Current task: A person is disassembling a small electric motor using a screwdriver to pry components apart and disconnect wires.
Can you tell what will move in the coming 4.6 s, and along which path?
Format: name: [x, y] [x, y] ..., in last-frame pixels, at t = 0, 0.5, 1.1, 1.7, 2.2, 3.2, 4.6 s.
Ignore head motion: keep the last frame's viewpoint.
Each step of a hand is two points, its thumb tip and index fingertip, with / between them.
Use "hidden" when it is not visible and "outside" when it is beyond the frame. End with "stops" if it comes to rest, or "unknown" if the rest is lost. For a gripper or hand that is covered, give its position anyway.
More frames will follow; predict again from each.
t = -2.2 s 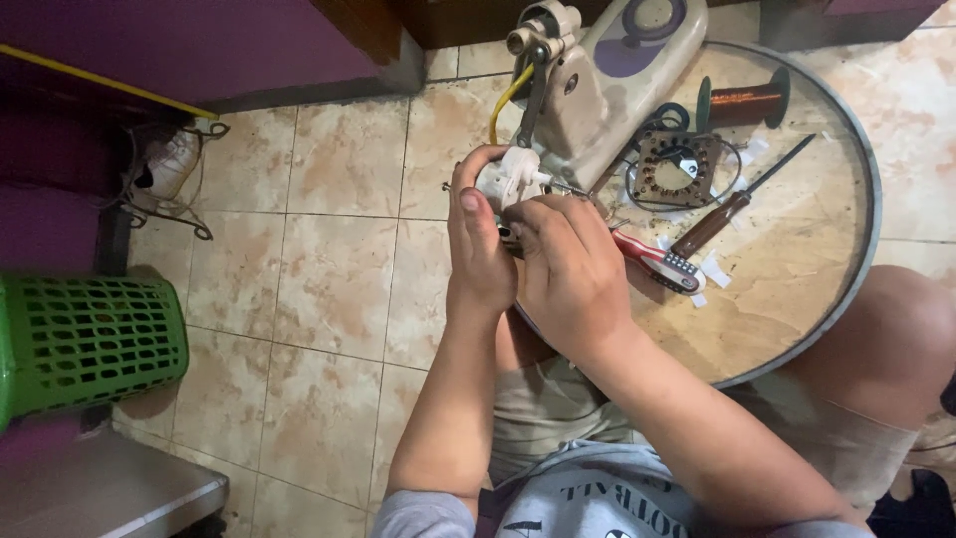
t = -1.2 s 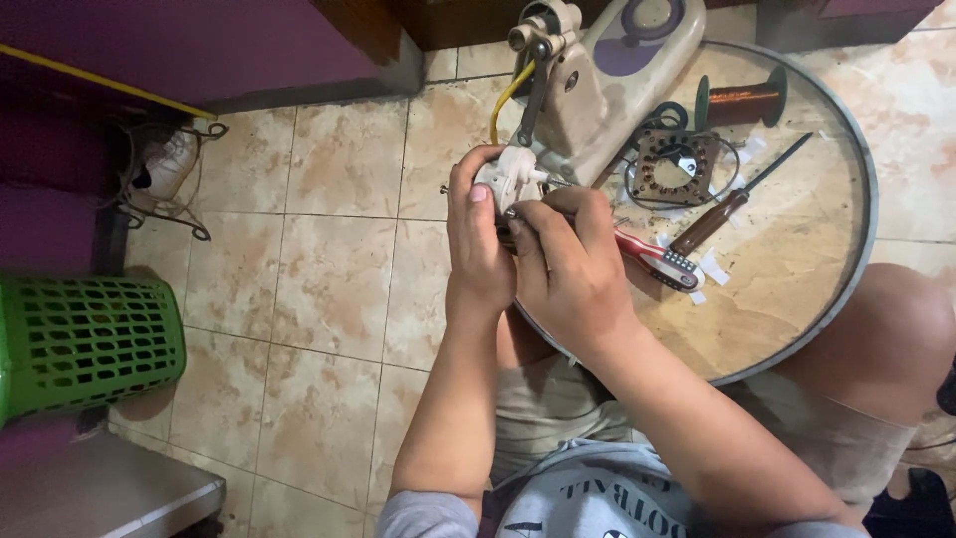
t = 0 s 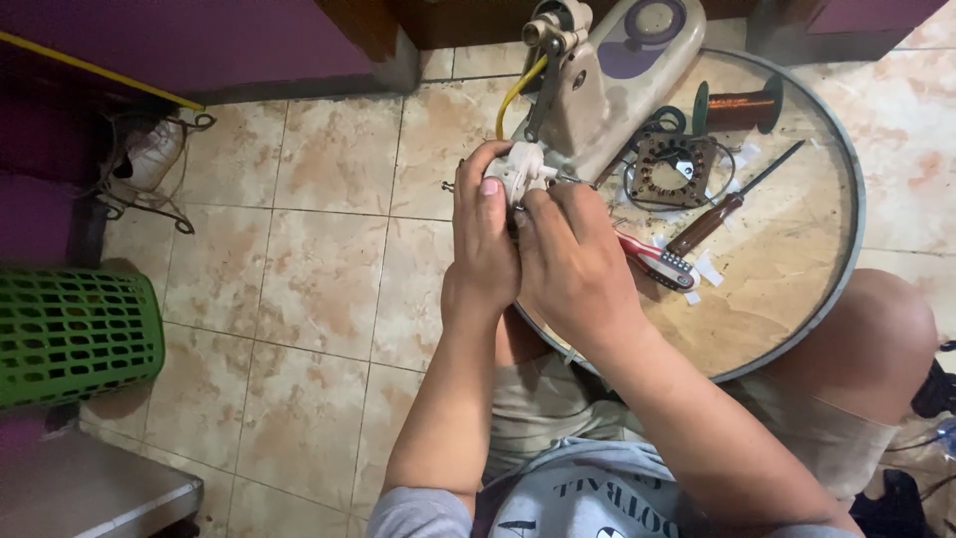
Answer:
screwdriver with red and white striped handle: [632, 245] [614, 247] [624, 245] [634, 267] [634, 275] [636, 274] [614, 284]
left hand: [485, 184]/[507, 143] [461, 189]/[479, 146] [523, 210]/[481, 150] [504, 221]/[503, 153] [470, 193]/[501, 148] [470, 187]/[500, 149] [460, 180]/[492, 148]
right hand: [519, 221]/[517, 204] [623, 247]/[629, 228] [627, 267]/[634, 239] [656, 297]/[660, 261] [660, 302]/[661, 276] [661, 302]/[662, 271] [640, 314]/[643, 291]

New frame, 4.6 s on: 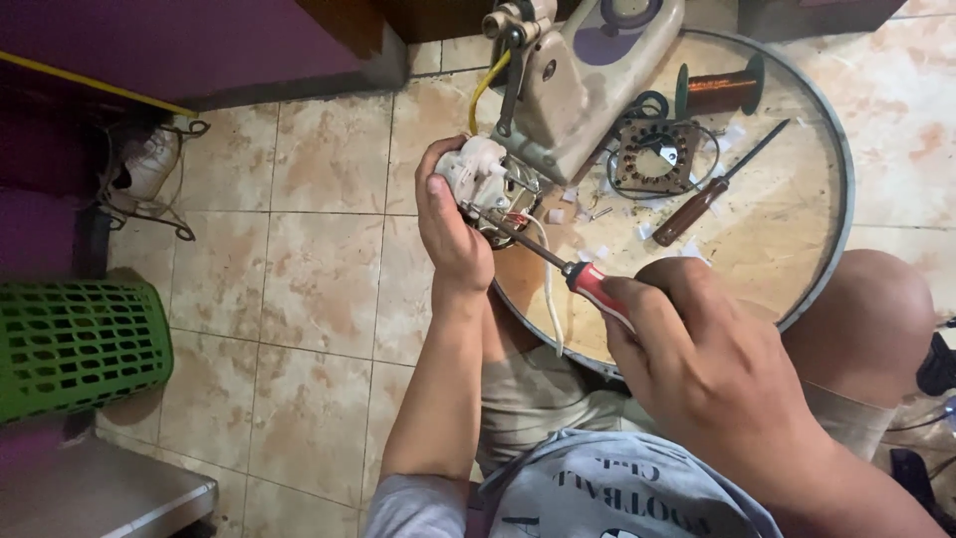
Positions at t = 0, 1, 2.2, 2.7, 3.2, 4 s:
right hand: [615, 308]/[616, 285] [602, 301]/[622, 277] [581, 318]/[602, 282] [598, 302]/[610, 291] [593, 299]/[594, 283] [588, 326]/[614, 286]

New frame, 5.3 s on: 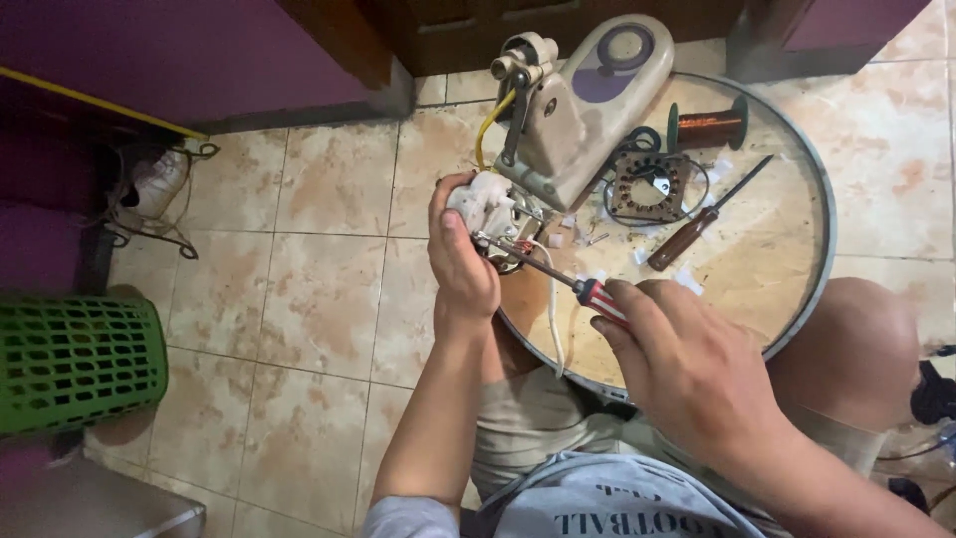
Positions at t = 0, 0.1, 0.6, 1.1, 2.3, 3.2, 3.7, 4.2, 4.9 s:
right hand: [604, 326]/[613, 287] [606, 335]/[613, 300] [616, 329]/[630, 294] [602, 350]/[624, 318] [603, 318]/[600, 329] [596, 330]/[615, 292] [587, 357]/[610, 301] [601, 331]/[599, 303] [601, 324]/[594, 314]

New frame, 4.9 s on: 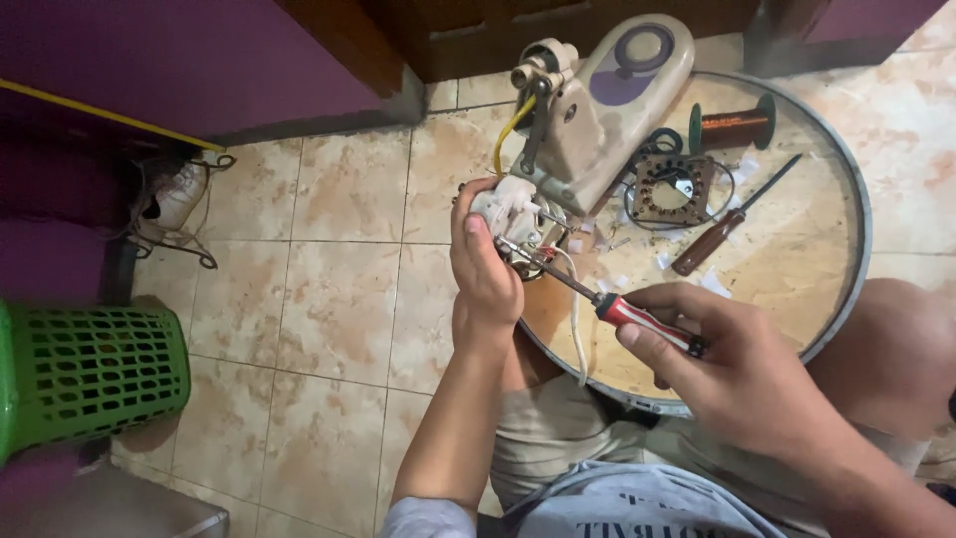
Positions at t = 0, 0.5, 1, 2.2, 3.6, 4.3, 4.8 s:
small electric motor with white plastic gearbox: [512, 223] [519, 223] [523, 225] [495, 243] [512, 249] [510, 252] [518, 243]
screwdriver with red and white striped handle: [611, 306] [612, 310] [621, 309] [617, 279] [624, 287] stops
left hand: [471, 217]/[502, 189] [476, 215]/[506, 187] [481, 220]/[508, 186] [463, 254]/[476, 194] [558, 281]/[451, 204] [560, 286]/[464, 209] [560, 279]/[462, 201]
right hand: [626, 333]/[618, 322] [623, 341]/[631, 313] [629, 340]/[639, 308] [628, 312]/[631, 274] [623, 307]/[629, 276] stops

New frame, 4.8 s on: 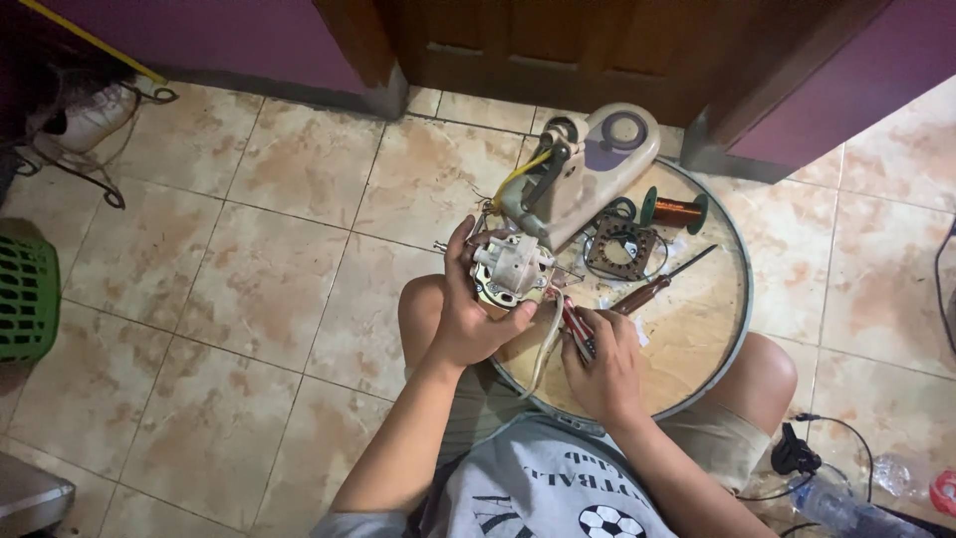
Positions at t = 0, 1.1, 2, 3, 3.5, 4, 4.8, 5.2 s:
small electric motor with white plastic gearbox: [511, 269] [526, 284] [527, 282] [534, 306] [544, 304] [548, 305] [526, 285] [519, 272]
screwdriver with red and white striped handle: [574, 323] [587, 329] [587, 329] [587, 329] [587, 329] [587, 329] [586, 297] [614, 296]
left hand: [538, 306]/[472, 222] [548, 315]/[504, 227] [550, 305]/[497, 241] [549, 330]/[520, 305] [572, 355]/[530, 276] [573, 342]/[538, 265] [555, 316]/[509, 250] [551, 298]/[505, 237]
right hand: [566, 337]/[579, 311] [597, 334]/[610, 305] [553, 324]/[567, 264] [567, 306]/[548, 255] [569, 303]/[547, 263] [576, 304]/[581, 260] [589, 320]/[592, 288] [626, 323]/[626, 290]

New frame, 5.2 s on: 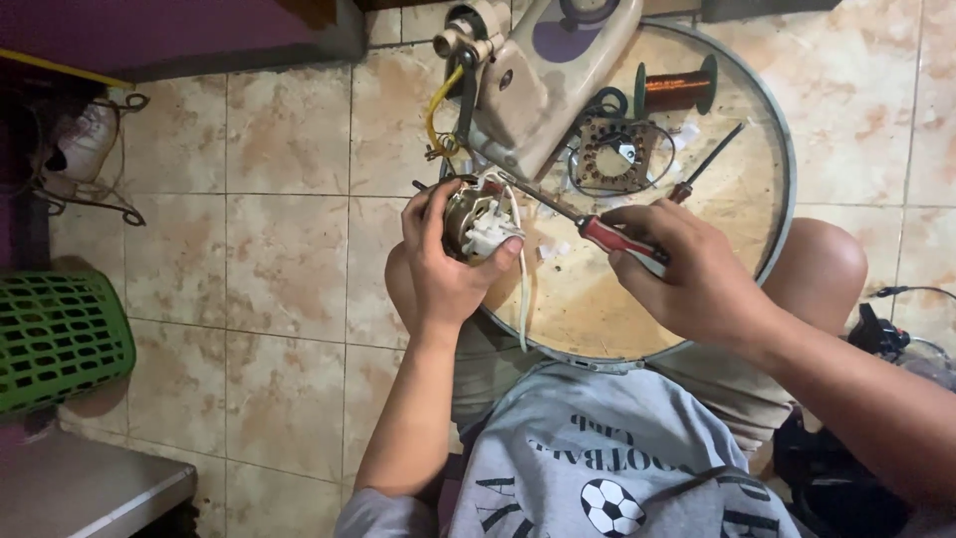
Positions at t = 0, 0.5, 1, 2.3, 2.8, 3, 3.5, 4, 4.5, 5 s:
small electric motor with white plastic gearbox: [478, 223] [489, 210] [488, 211] [499, 212] [496, 207] [495, 209] [490, 208] stops
screwdriver with red and white striped handle: [595, 229] [615, 251] [610, 249] [612, 241] [608, 250] [607, 247] [598, 252] [595, 240] [587, 253] [593, 246]
left hand: [522, 245]/[453, 184] [528, 231]/[466, 168] [524, 229]/[464, 165] [541, 234]/[486, 179] [541, 232]/[484, 171] [540, 232]/[483, 173] [543, 237]/[480, 173] [542, 237]/[477, 174] [538, 236]/[477, 172] [534, 239]/[478, 177]
right hand: [618, 256]/[611, 216] [623, 279]/[616, 244] [623, 283]/[617, 246] [619, 263]/[616, 233] [609, 298]/[623, 259] [619, 273]/[624, 241] [610, 258]/[601, 268] [603, 260]/[615, 233] [594, 278]/[595, 263] [642, 277]/[610, 239]

